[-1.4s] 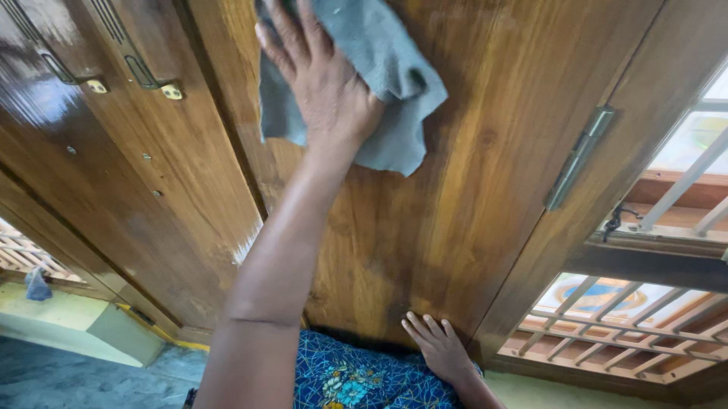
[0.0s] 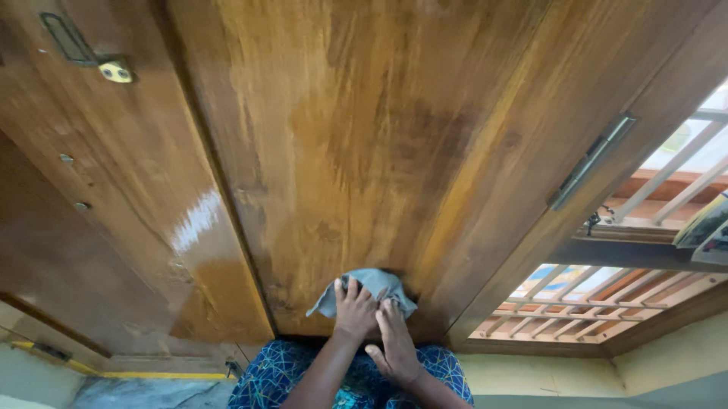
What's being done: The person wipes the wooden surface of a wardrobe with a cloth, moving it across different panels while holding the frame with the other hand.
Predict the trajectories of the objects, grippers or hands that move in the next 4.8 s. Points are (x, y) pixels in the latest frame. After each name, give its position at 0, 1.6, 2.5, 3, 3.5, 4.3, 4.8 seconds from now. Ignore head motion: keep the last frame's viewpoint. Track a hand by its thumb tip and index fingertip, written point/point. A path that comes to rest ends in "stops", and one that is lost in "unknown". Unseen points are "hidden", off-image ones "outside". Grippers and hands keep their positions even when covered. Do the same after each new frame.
grey-blue cleaning cloth: (367, 289) (527, 100) (506, 215) (442, 295) (506, 263) (662, 95) (543, 171)
left hand: (381, 303)/(384, 287) (337, 308)/(316, 289) (339, 306)/(318, 287) (337, 305)/(316, 286) (336, 304)/(314, 283) (334, 308)/(313, 288) (334, 309)/(311, 291)
right hand: (368, 346)/(380, 313) (562, 43)/(604, 24) (454, 219)/(468, 209) (412, 302)/(417, 292) (470, 265)/(477, 255) (616, 80)/(669, 43) unknown

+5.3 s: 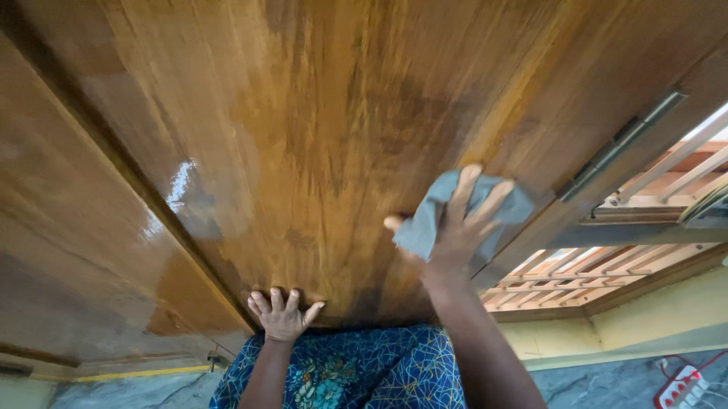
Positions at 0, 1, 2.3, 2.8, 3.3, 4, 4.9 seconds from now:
grey-blue cleaning cloth: (461, 212) (394, 313) (353, 326) (337, 316) (313, 280) (207, 107) (274, 301)
left hand: (321, 302)/(294, 288) (318, 307)/(294, 288) (331, 315)/(332, 304) (341, 311)/(333, 310) (331, 288)/(343, 290) (265, 89)/(167, 11) (304, 290)/(269, 273)
right hand: (388, 219)/(438, 173) (374, 327)/(378, 305) (368, 338)/(371, 325) (366, 343)/(369, 328) (371, 333)/(384, 309) (370, 334)/(378, 309) (365, 327)/(373, 306)

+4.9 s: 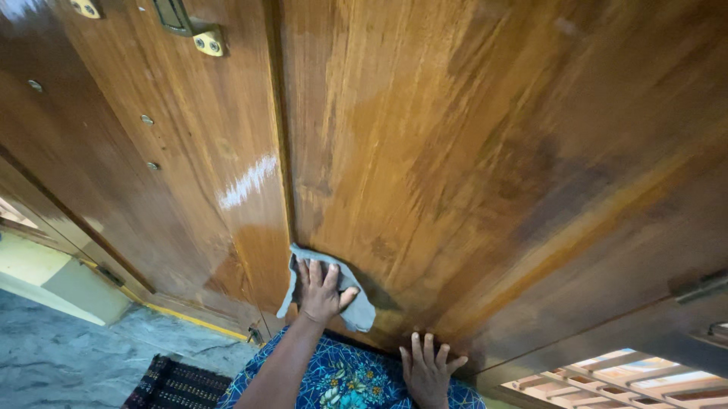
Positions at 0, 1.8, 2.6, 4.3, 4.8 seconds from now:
grey-blue cleaning cloth: (330, 290) (440, 70) (384, 265) hidden (474, 254)
left hand: (358, 290)/(335, 263) (563, 44)/outside (431, 283)/(424, 251) (300, 248)/(287, 223) (299, 241)/(289, 217)
right hand: (401, 348)/(416, 332) (404, 361)/(413, 340) (364, 387)/(379, 363) unknown

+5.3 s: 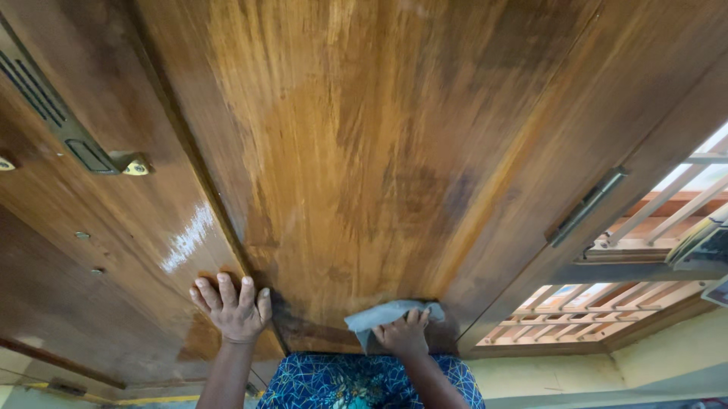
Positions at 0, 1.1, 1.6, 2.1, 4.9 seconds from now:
grey-blue cleaning cloth: (390, 317) (505, 258) (579, 165) hidden hidden
left hand: (264, 290)/(248, 274) (267, 288)/(250, 270) (267, 287)/(251, 270) (267, 286)/(249, 266) (266, 304)/(250, 290)
right hand: (374, 328)/(385, 319) (486, 241)/(487, 236) (618, 165)/(652, 160) unknown

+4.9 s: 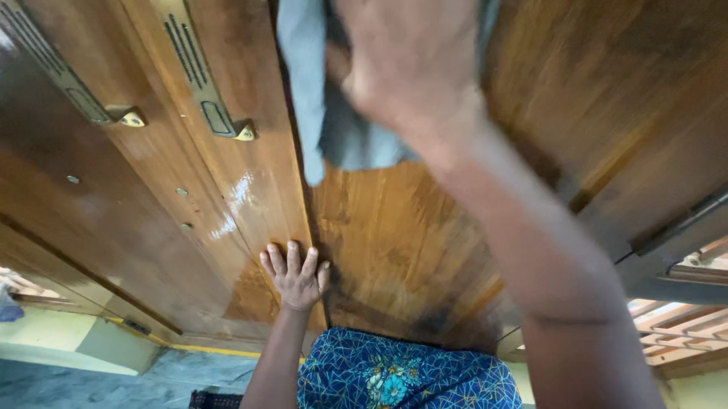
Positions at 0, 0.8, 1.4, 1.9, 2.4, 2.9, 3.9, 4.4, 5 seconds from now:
grey-blue cleaning cloth: hidden (329, 267) (348, 277) (348, 290) (289, 256) (215, 175) (282, 311) (299, 296) (256, 196)
left hand: (326, 262)/(314, 247) (313, 307)/(301, 283) (358, 320)/(358, 311) (348, 299)/(333, 285) (316, 237)/(279, 223) (254, 143)/(175, 111) (289, 294)/(260, 292) (322, 284)/(292, 280) (307, 169)/(236, 147)

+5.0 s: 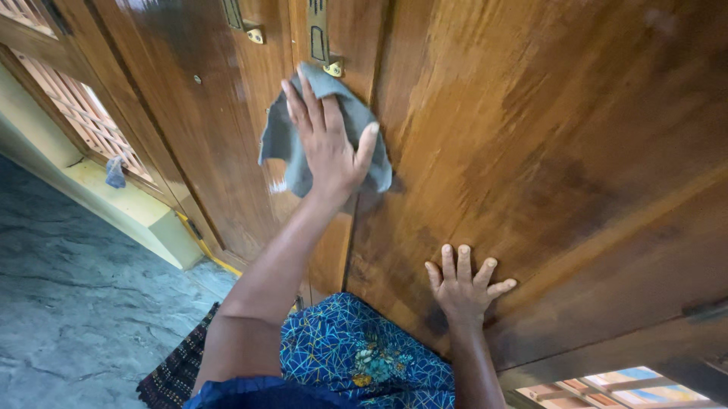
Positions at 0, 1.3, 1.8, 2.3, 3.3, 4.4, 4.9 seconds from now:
grey-blue cleaning cloth: (325, 134) (315, 260) (320, 276) (314, 230) (260, 181) (342, 222) (372, 96)
left hand: (375, 126)/(325, 88) (352, 261)/(334, 245) (346, 284)/(324, 268) (358, 232)/(319, 208) (294, 164)/(253, 137) (393, 232)/(383, 205) (466, 85)/(442, 9)

